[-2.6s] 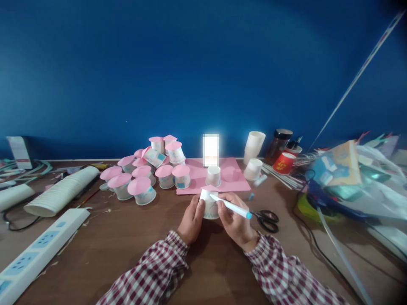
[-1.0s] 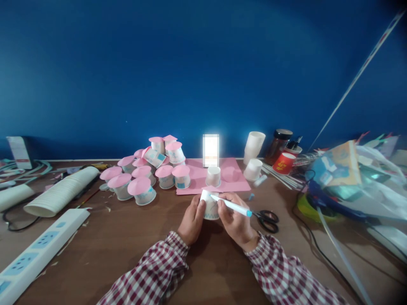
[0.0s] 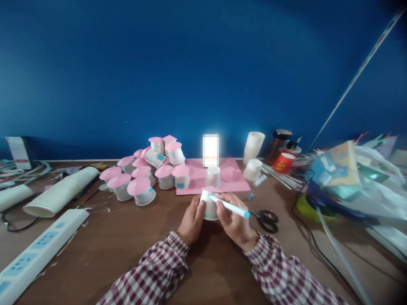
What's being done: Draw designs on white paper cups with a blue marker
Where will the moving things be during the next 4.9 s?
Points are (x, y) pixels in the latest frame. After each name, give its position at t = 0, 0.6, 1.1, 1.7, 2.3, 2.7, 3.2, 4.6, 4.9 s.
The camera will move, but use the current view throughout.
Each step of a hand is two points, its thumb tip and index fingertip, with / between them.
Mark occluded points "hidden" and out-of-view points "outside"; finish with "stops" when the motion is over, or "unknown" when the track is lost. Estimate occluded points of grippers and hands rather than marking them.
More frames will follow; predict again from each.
white paper cup with pink roof: (210, 204) (209, 203) (203, 198) (207, 202) (207, 204) (208, 204) (208, 204) (207, 202) (205, 198)
left hand: (204, 201)/(208, 195) (203, 199)/(207, 194) (193, 194)/(202, 192) (200, 197)/(207, 194) stops

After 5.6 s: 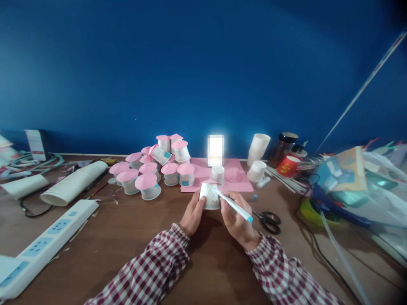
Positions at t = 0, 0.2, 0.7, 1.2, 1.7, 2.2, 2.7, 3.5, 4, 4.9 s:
left hand: (205, 195)/(208, 188) (208, 198)/(210, 189) (210, 199)/(212, 189) (210, 199)/(212, 189) (211, 200)/(213, 190) (211, 200)/(213, 190) (211, 200)/(213, 189) stops

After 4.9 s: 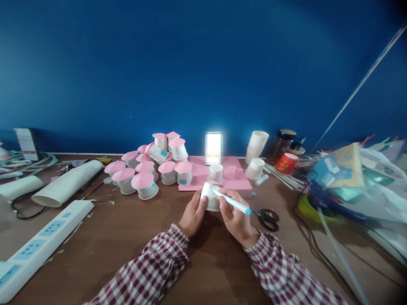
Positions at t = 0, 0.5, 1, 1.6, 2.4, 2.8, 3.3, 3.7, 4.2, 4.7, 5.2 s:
left hand: (207, 196)/(210, 188) (207, 196)/(210, 187) (207, 196)/(210, 187) (207, 196)/(210, 188) (207, 197)/(210, 188) (203, 194)/(207, 187) (199, 192)/(205, 187) stops

